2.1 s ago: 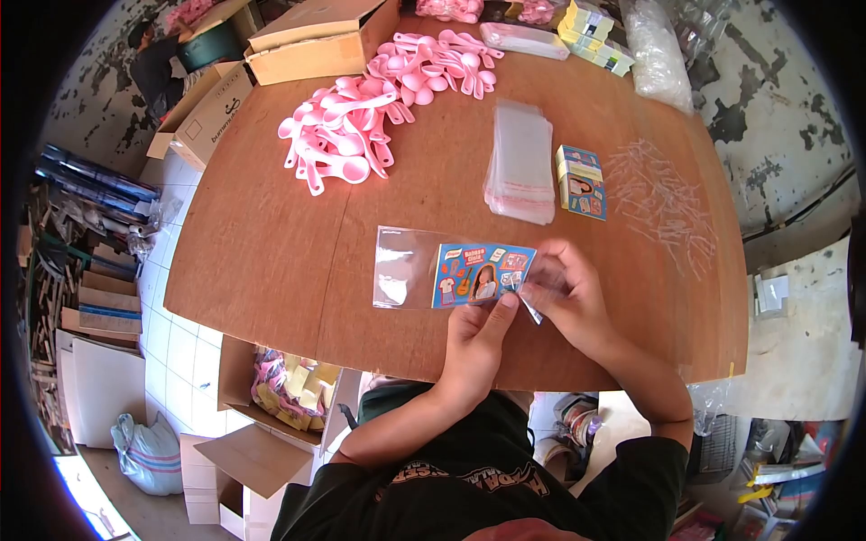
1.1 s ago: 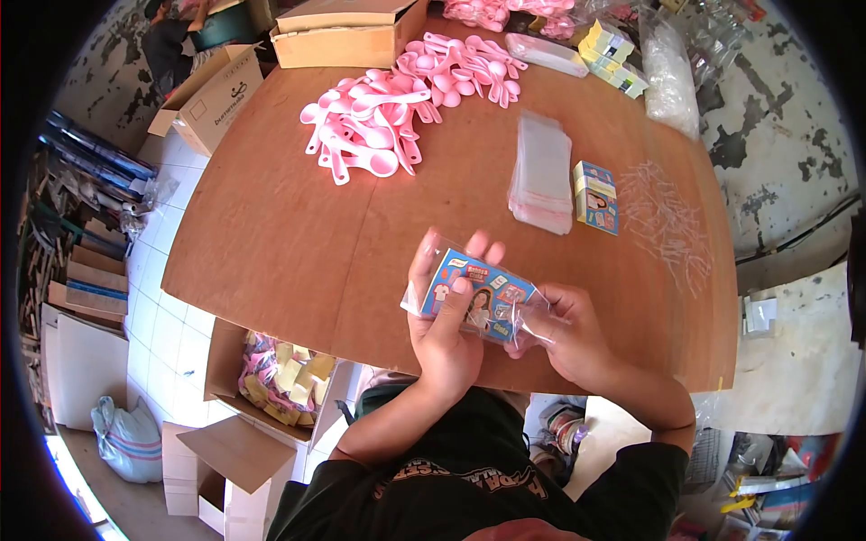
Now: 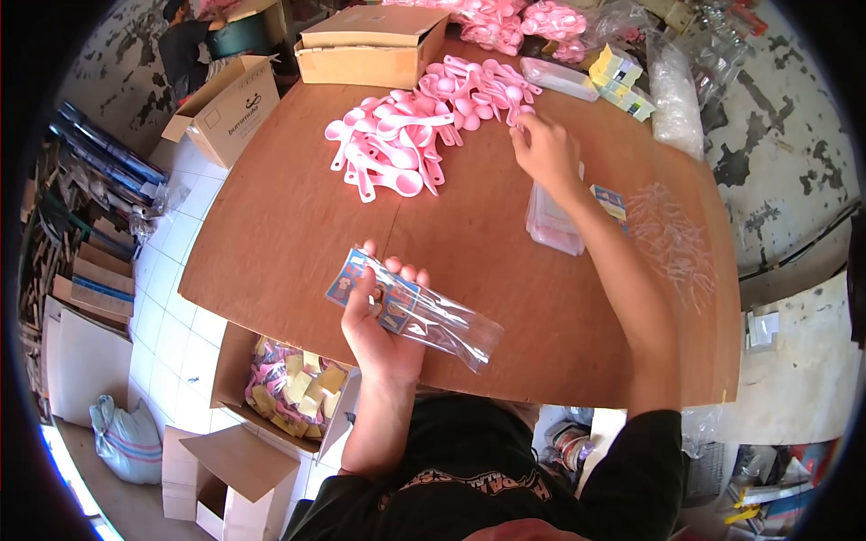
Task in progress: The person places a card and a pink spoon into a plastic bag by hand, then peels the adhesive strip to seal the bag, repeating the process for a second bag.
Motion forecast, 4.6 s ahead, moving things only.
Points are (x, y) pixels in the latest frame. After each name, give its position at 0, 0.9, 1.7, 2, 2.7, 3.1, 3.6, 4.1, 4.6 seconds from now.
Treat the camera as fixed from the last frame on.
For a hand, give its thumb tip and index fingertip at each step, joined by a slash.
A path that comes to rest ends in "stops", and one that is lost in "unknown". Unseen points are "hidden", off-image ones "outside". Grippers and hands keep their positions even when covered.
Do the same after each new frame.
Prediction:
clear plastic bag: (417, 311) (442, 313) (435, 294) (432, 296) (483, 309) (617, 265) (592, 259) (569, 331) (578, 338)
blue printed card: (375, 291) (404, 291) (403, 281) (388, 283) (437, 285) (576, 274) (564, 320) (548, 372) hidden
pink plastic spoon: hidden (491, 169) (525, 330) (529, 322) (506, 322) (612, 259) (592, 274) (566, 355) (578, 355)
left hand: (366, 271)/(375, 244) (404, 271)/(410, 244) (391, 260)/(395, 233) (376, 263)/(381, 234) (443, 274)/(443, 241) (465, 269)/(474, 244) (551, 299)/(529, 233) (556, 295)/(567, 282) (550, 331)/(579, 291)
right hand: (515, 134)/(519, 128) (498, 182)/(496, 179) (576, 363)/(548, 318) (584, 349)/(556, 303) (556, 350)/(543, 296) (673, 253)/(674, 235) (617, 241)/(628, 240) (590, 301)/(602, 292) (609, 304)/(617, 295)

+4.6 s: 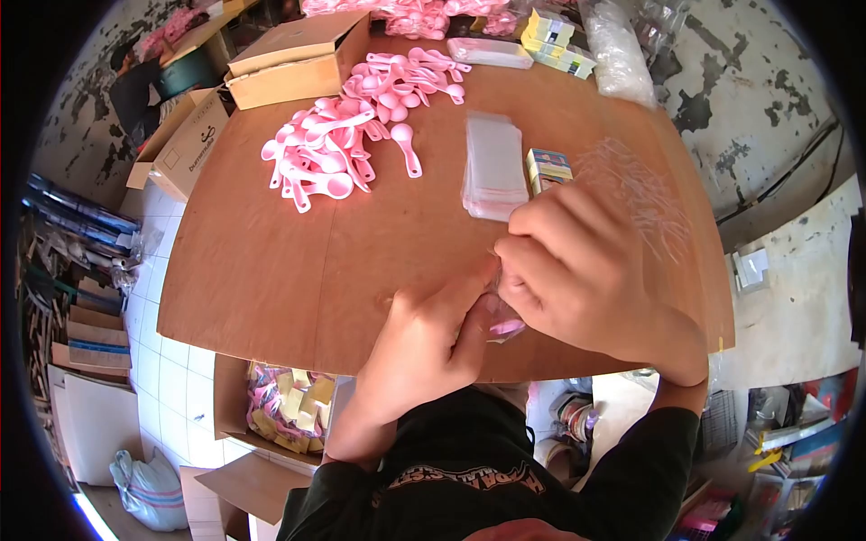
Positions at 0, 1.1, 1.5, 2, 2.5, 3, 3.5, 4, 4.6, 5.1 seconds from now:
clear plastic bag: (501, 308) (476, 254) (458, 260) (440, 294) (439, 294) (434, 295) (421, 333) hidden hidden hidden
blue printed card: hidden (467, 288) (462, 311) (439, 319) (433, 315) (429, 317) (424, 354) hidden hidden hidden
pink plastic spoon: (505, 326) (485, 264) (478, 271) (458, 279) (455, 275) (452, 277) (440, 314) hidden hidden hidden
clear plastic bag: hidden hidden hidden hidden hidden hidden hidden (491, 159) (494, 159) (372, 268)
left hand: (474, 305)/(495, 257) (438, 251)/(435, 200) (439, 259)/(414, 201) (419, 274)/(421, 259) (404, 278)/(415, 267) (403, 279)/(413, 267) (410, 353)/(404, 302) (335, 421)/(330, 397) (457, 335)/(464, 283) (392, 263)/(400, 237)
right hand: (527, 265)/(533, 254) (608, 132)/(601, 109) (487, 271)/(471, 252) (473, 270)/(459, 260) (476, 271)/(463, 271) (472, 287)/(462, 279) (455, 328)/(451, 307) (491, 218)/(497, 183) (495, 227)/(508, 182) (505, 292)/(501, 243)

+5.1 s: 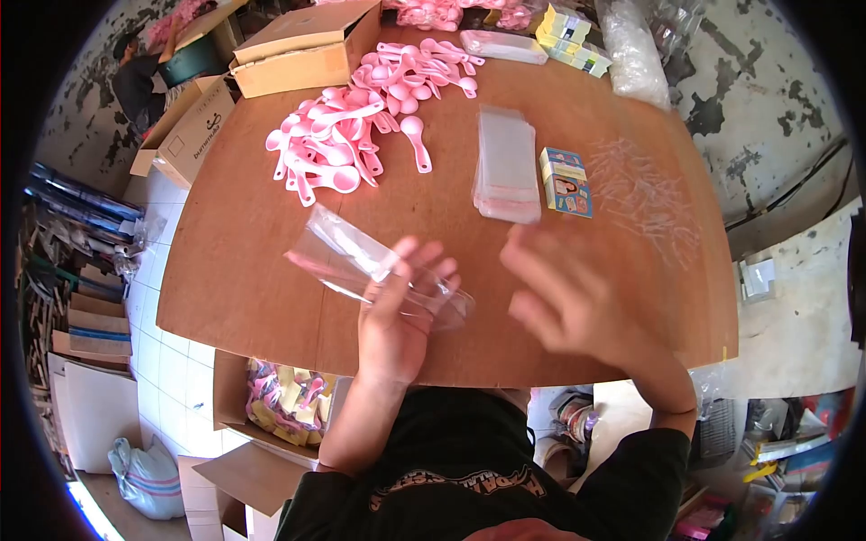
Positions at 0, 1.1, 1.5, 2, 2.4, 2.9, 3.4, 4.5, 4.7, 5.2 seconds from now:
clear plastic bag: (379, 270) (353, 264) (368, 266) (376, 269) (386, 265) (438, 280) (470, 281) (472, 307) (438, 303) (317, 289)
blue printed card: (568, 183) (487, 252) (477, 268) (461, 286) (458, 284) (448, 281) (481, 286) (440, 296) (404, 294) (276, 290)
left hand: (400, 266)/(410, 238) (387, 261)/(358, 229) (404, 258)/(371, 230) (427, 268)/(383, 231) (446, 268)/(413, 231) (495, 297)/(498, 278) (467, 287)/(457, 252) (467, 301)/(464, 248) (431, 309)/(423, 250) (247, 283)/(269, 253)
right hand: (519, 301)/(517, 250) (528, 279)/(518, 258) (509, 298)/(502, 281) (501, 311)/(490, 299) (513, 300)/(509, 274) (499, 303)/(507, 262) (511, 299)/(503, 294) (482, 310)/(480, 295) (456, 306)/(451, 307) (415, 165)/(433, 161)

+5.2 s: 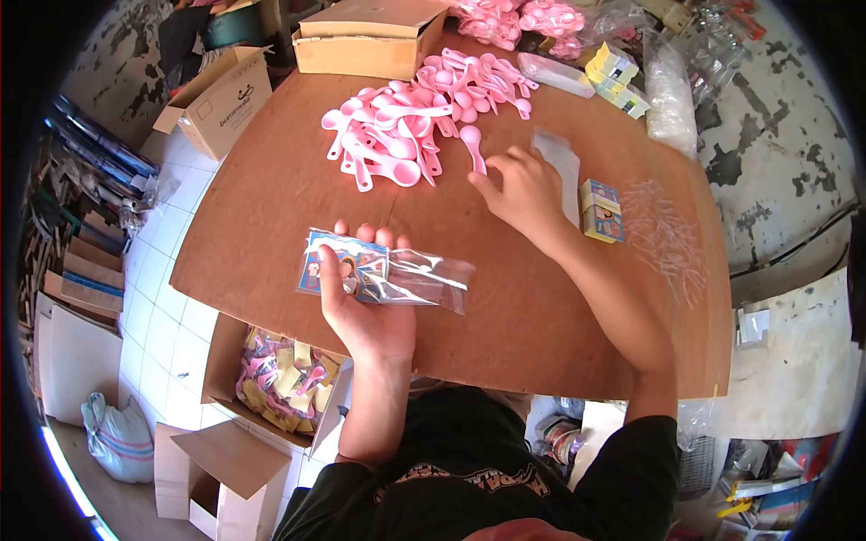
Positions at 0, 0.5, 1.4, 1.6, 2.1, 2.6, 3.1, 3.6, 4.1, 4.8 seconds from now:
pink plastic spoon: (475, 149) (519, 199) (532, 290) (628, 252) (560, 292) hidden hidden hidden hidden (511, 281)
clear plastic bag: (387, 273) (413, 262) (522, 287) (624, 251) (566, 279) (576, 339) (584, 344) (572, 315) (563, 282) (537, 279)
blue printed card: (344, 266) (371, 250) (487, 260) (589, 239) (571, 313) (546, 387) (534, 359) (522, 330) (510, 302) (533, 314)
left hand: (313, 254)/(338, 228) (331, 231)/(372, 211) (463, 233)/(510, 232) (439, 247)/(458, 221) (563, 298)/(556, 238) (564, 314)/(573, 296) (568, 331)/(580, 317) (540, 301)/(546, 290) (547, 273)/(542, 260) (536, 289)/(531, 243)
right hand: (482, 174)/(498, 173) (543, 207)/(546, 198) (581, 312)/(578, 309) (673, 266)/(674, 253) (626, 276)/(608, 258) (607, 298)/(608, 282) (614, 308)/(623, 302) (675, 214)/(670, 211) (565, 298)/(574, 253) (569, 276)/(562, 251)

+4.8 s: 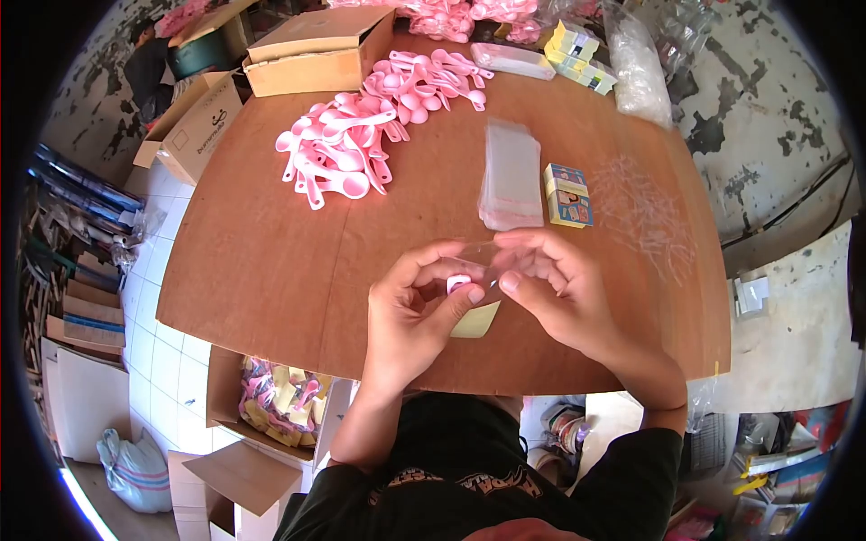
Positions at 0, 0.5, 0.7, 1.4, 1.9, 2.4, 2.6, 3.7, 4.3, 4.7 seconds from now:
pink plastic spoon: (459, 284) (467, 289) (469, 295) (467, 302) (458, 304) hidden hidden hidden hidden hidden
clear plastic bag: (474, 281) (483, 286) (488, 307) (487, 323) (474, 323) hidden hidden hidden hidden hidden
blue printed card: (474, 319) (481, 324) (486, 338) (485, 353) (472, 353) hidden hidden hidden hidden hidden
clear plastic bag: hidden hidden hidden hidden hidden (520, 173) (520, 173) (461, 271) (387, 265) (395, 272)
blue printed card: hidden hidden hidden hidden hidden hidden hidden (568, 196) (565, 195) (538, 219)
left hand: (476, 292)/(463, 244) (459, 277)/(467, 264) (460, 278)/(468, 262) (441, 292)/(458, 287) (459, 321)/(450, 284) (321, 410)/(321, 381) (325, 405)/(316, 378) (444, 297)/(460, 283) (387, 257)/(396, 230) (405, 262)/(391, 234)
right hand: (507, 276)/(500, 249) (513, 279)/(502, 266) (520, 284)/(509, 271) (531, 292)/(512, 293) (506, 329)/(505, 302) (517, 251)/(521, 212) (504, 247)/(513, 206) (502, 385)/(481, 353) (585, 223)/(581, 211) (582, 239)/(576, 216)

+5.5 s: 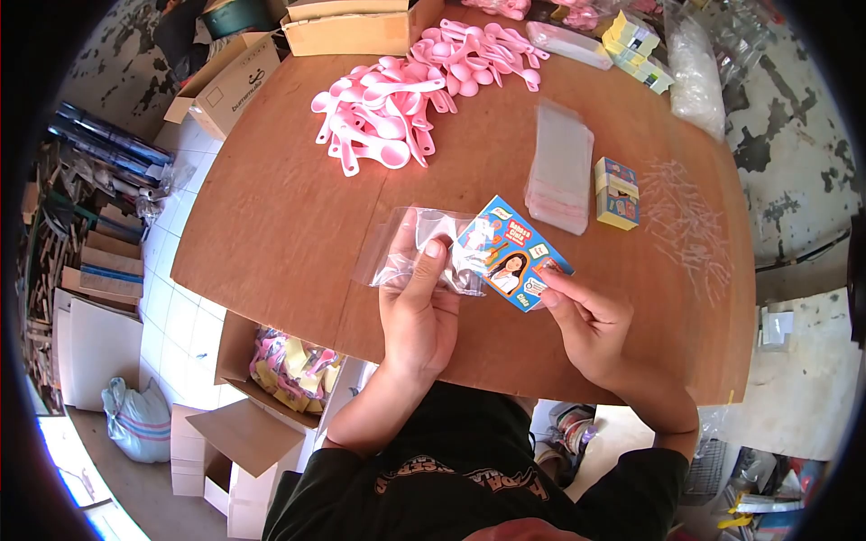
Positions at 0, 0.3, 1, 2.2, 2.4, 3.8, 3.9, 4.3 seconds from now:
clear plastic bag: (422, 252) (429, 254) (466, 270) (487, 289) (491, 288) (361, 290) (369, 292) (379, 290)
blue printed card: (511, 253) (496, 276) (482, 275) (491, 294) (480, 290) (296, 267) (303, 273) (316, 273)
left hand: (430, 248)/(417, 213) (444, 248)/(434, 213) (492, 275)/(502, 257) (466, 275)/(463, 231) (477, 276)/(474, 234) (306, 267)/(314, 227) (316, 272)/(322, 231) (320, 265)/(335, 230)
right hand: (548, 297)/(542, 274) (533, 308)/(525, 288) (532, 301)/(534, 266) (526, 311)/(510, 294) (526, 303)/(513, 296) (492, 103)/(497, 95) (495, 89)/(506, 81) (503, 80)/(513, 74)

